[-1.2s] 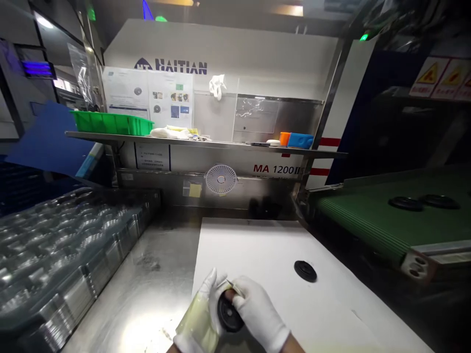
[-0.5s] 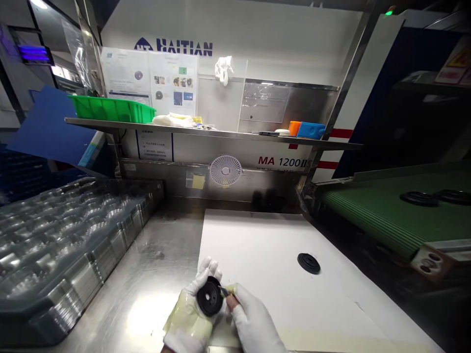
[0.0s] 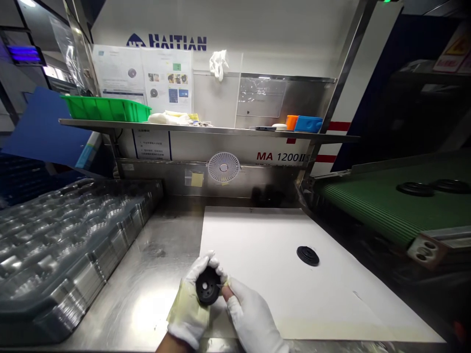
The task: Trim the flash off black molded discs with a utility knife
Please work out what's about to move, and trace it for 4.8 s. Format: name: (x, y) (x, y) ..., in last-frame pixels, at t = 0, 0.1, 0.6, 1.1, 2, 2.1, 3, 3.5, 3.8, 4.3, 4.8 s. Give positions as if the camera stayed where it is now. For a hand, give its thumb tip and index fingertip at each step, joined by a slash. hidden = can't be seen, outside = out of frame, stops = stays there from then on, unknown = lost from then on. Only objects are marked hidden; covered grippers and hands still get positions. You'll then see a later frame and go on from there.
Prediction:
utility knife: (223, 285) (224, 285) (224, 288) (221, 297) (220, 293) (214, 298) (224, 293) (222, 295) (214, 301) stops
left hand: (209, 258)/(210, 253) (211, 261)/(211, 254) (210, 263)/(212, 253) (213, 269)/(211, 255) (210, 255)/(209, 253) (207, 255)/(206, 252) (207, 264)/(209, 253) (208, 268)/(212, 255) (203, 258)/(204, 255) stops
right hand: (227, 286)/(224, 300) (228, 286)/(223, 297) (230, 292)/(225, 303) (225, 302)/(223, 316) (225, 298)/(221, 309) (220, 300)/(215, 309) (228, 299)/(224, 309) (228, 302)/(220, 304) (221, 304)/(216, 313) stops

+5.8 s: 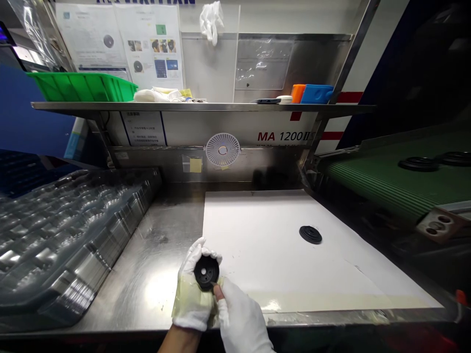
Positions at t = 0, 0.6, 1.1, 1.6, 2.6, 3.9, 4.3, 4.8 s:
black molded disc: (207, 272) (201, 267) (177, 269) (168, 262) (159, 242) stops
black molded disc: (311, 234) (311, 234) (311, 234) (311, 234) (252, 265) (224, 259) (224, 260) (220, 259)
utility knife: (216, 284) (242, 276) (245, 261) (254, 257) (273, 250) (239, 263) (240, 265) (239, 272)
left hand: (201, 248)/(201, 241) (195, 244)/(196, 238) (161, 244)/(173, 233) (153, 243)/(166, 231) (261, 239)/(264, 237) (224, 235)/(225, 233) stops
right hand: (223, 284)/(221, 296) (235, 282)/(236, 274) (247, 261)/(239, 256) unknown

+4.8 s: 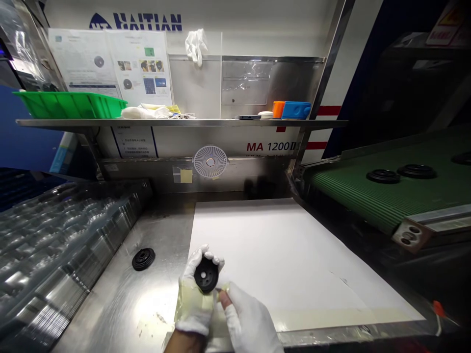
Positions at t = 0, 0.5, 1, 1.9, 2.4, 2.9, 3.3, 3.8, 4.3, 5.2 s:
black molded disc: (206, 275) (206, 277) (176, 266) (194, 285) hidden outside (179, 274) (205, 245) (204, 278) (219, 256)
utility knife: (220, 290) (219, 285) (193, 279) (214, 288) outside outside (205, 275) (216, 265) (215, 292) (232, 266)
left hand: (205, 252)/(206, 250) (204, 253)/(205, 249) (177, 246)/(181, 239) (193, 257)/(199, 241) outside outside/(190, 316) (182, 244)/(186, 238) (203, 228)/(203, 226) (200, 249)/(201, 239) (218, 236)/(221, 228)
right hand: (227, 290)/(226, 304) (226, 288)/(225, 301) (197, 282)/(196, 294) (218, 295)/(213, 303) outside outside (210, 278)/(209, 288) (220, 266)/(216, 275) (222, 293)/(217, 304) (238, 271)/(231, 275)

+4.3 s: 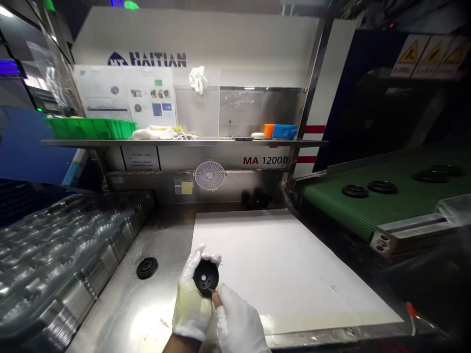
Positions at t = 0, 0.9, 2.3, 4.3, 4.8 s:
black molded disc: (206, 277) (219, 261) (202, 257) (211, 260) (212, 265)
black molded disc: (355, 191) (355, 191) (355, 191) hidden (367, 180)
black molded disc: (382, 187) (382, 187) (382, 187) hidden (381, 176)
utility knife: (215, 292) (230, 270) (208, 274) hidden hidden
left hand: (202, 254)/(203, 245) (217, 242)/(220, 235) (199, 241)/(201, 236) (208, 236)/(216, 238) (216, 247)/(216, 246)
right hand: (221, 293)/(217, 304) (235, 274)/(229, 278) (213, 277)/(209, 284) unknown

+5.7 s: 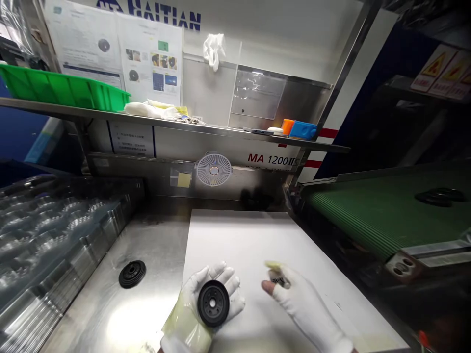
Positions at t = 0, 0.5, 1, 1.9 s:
black molded disc: (213, 303) (206, 311) (212, 325) (204, 306)
utility knife: (278, 279) (281, 272) (248, 303) (286, 314)
left hand: (212, 266)/(219, 262) (202, 276)/(215, 269) (210, 301)/(223, 273) (198, 281)/(217, 280)
right hand: (265, 276)/(266, 262) (280, 286)/(278, 259) (226, 320)/(224, 285) (282, 294)/(270, 281)

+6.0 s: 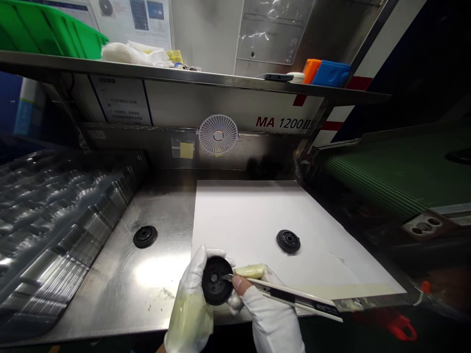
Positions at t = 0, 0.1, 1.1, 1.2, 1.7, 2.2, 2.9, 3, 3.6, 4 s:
black molded disc: (216, 279) (218, 274) (224, 284) (224, 284) (224, 283) (223, 299) (204, 262) (181, 247) hidden hidden
black molded disc: (288, 239) (288, 239) (288, 239) (288, 239) (288, 239) (288, 239) (288, 239) (288, 239) (291, 239) (329, 236)
utility knife: (286, 296) (294, 286) (289, 295) (289, 294) (288, 293) (283, 281) (334, 310) (343, 304) (289, 237) hidden
left hand: (212, 259)/(222, 255) (220, 262)/(227, 254) (232, 278)/(222, 276) (232, 278)/(222, 276) (233, 278)/(221, 275) (229, 286)/(234, 282) (205, 267)/(216, 253) (190, 261)/(204, 249) (145, 260)/(156, 250) (147, 273)/(153, 257)
right hand: (237, 270)/(239, 278) (250, 265)/(254, 271) (245, 273)/(249, 277) (246, 273)/(249, 276) (243, 275)/(245, 278) (246, 273)/(250, 277) (279, 282)/(274, 266) (314, 260)/(300, 252) (289, 254)/(282, 226) (324, 225)/(317, 229)

